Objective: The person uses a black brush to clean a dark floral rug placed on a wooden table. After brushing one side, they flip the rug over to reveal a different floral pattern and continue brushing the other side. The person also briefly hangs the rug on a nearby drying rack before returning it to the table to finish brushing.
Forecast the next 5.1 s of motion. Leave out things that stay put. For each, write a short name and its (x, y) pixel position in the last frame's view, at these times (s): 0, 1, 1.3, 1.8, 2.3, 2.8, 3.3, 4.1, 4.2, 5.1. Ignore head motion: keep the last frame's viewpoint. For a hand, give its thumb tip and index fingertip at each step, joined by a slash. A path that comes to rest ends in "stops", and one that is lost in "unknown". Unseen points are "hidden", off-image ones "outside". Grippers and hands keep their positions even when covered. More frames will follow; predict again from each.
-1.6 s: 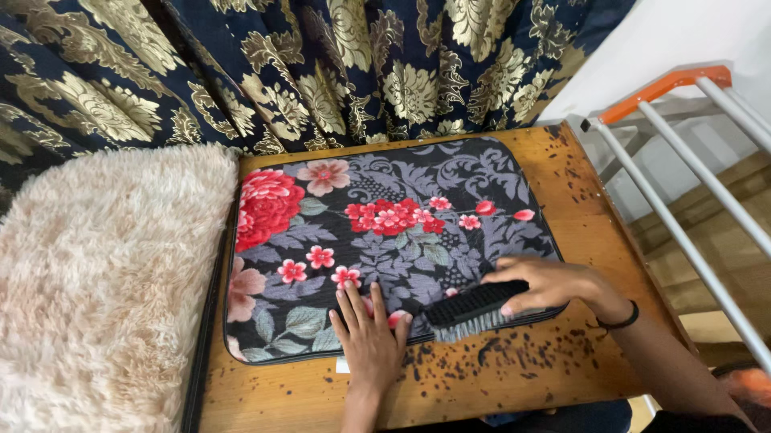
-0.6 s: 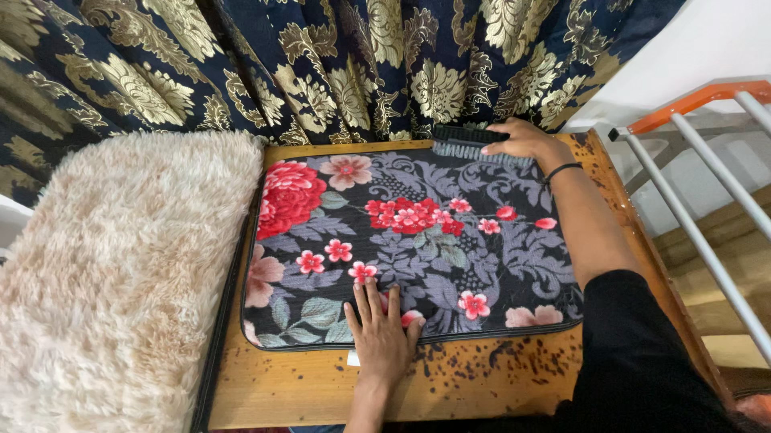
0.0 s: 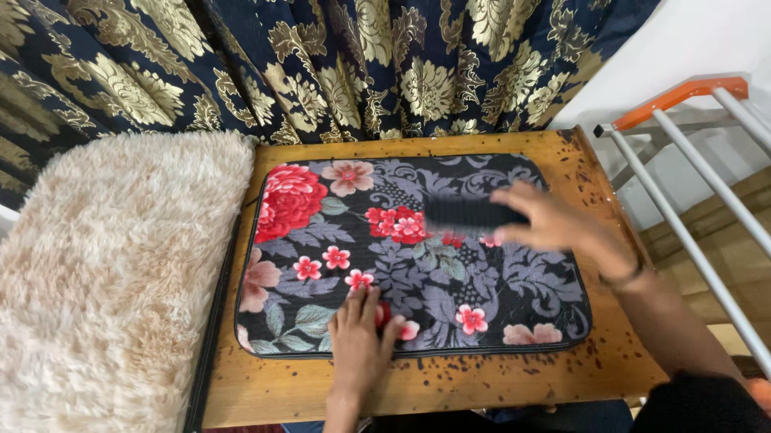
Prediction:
black scrub brush with grey bristles: (477, 215) (435, 236) (435, 179) (440, 136) (432, 327) (418, 330) (406, 210) (388, 171) (384, 221) (370, 256)
left hand: (399, 320)/(374, 288) (382, 306)/(352, 274) (384, 304)/(354, 273) (384, 302)/(355, 271) (350, 286)/(329, 265) (345, 287)/(322, 264) (347, 289)/(326, 262) (321, 287)/(309, 259) (297, 277)/(283, 255) (296, 281)/(275, 257)
right hand: (500, 240)/(492, 212) (453, 245)/(444, 221) (440, 184)/(436, 170) (450, 159)/(461, 122) (455, 346)/(434, 295) (441, 341)/(424, 306) (419, 220)/(413, 197) (401, 199)/(408, 150) (400, 251)/(400, 206) (387, 271)/(381, 236)

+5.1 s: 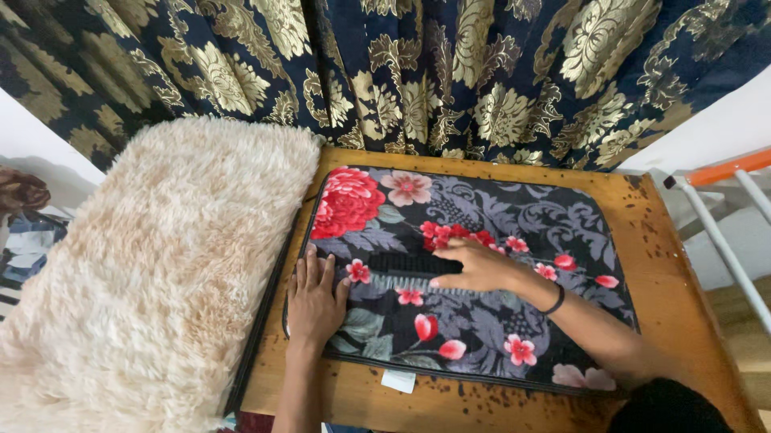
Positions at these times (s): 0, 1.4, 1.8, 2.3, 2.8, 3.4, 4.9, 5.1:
black scrub brush with grey bristles: (420, 271) (384, 349) (383, 348) (395, 262) (429, 170) (358, 306) (400, 171) (397, 164)
left hand: (346, 281)/(330, 255) (313, 275)/(312, 252) (319, 277)/(315, 251) (320, 281)/(318, 257) (320, 280)/(317, 257) (303, 272)/(303, 258) (310, 286)/(294, 253) (311, 284)/(304, 259)
right hand: (436, 288)/(434, 252) (411, 379)/(404, 323) (406, 370)/(403, 327) (406, 277)/(411, 251) (431, 180)/(443, 168) (384, 334)/(383, 290) (397, 176)/(413, 165) (394, 178)/(414, 168)

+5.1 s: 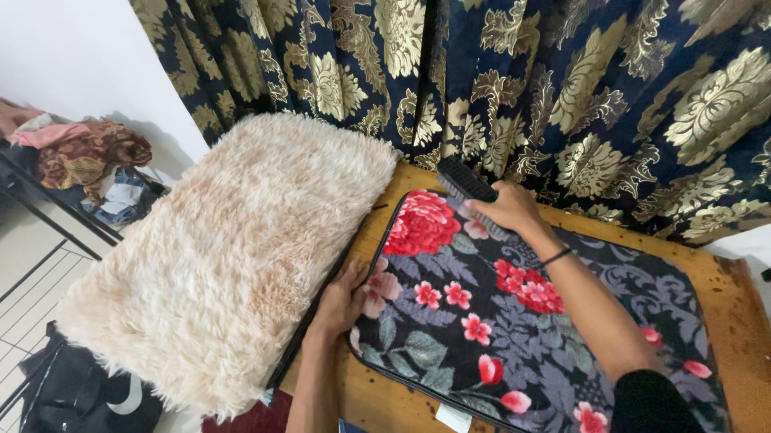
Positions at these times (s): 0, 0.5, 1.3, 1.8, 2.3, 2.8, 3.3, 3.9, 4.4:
black scrub brush with grey bristles: (473, 192) (393, 360) (405, 327) (433, 253) (476, 193) (397, 368) (409, 314) (430, 230) (454, 185)
left hand: (364, 288)/(364, 262) (360, 285)/(359, 259) (361, 287)/(350, 251) (363, 288)/(350, 251) (362, 286)/(352, 253) (360, 288)/(350, 257) (356, 289)/(358, 261) stops
right hand: (467, 205)/(488, 200) (418, 389)/(415, 339) (424, 339)/(422, 314) (440, 261)/(449, 245) (468, 203)/(487, 202) (427, 398)/(423, 351) (424, 335)/(426, 298) (438, 245)/(446, 224) (450, 199)/(463, 192)

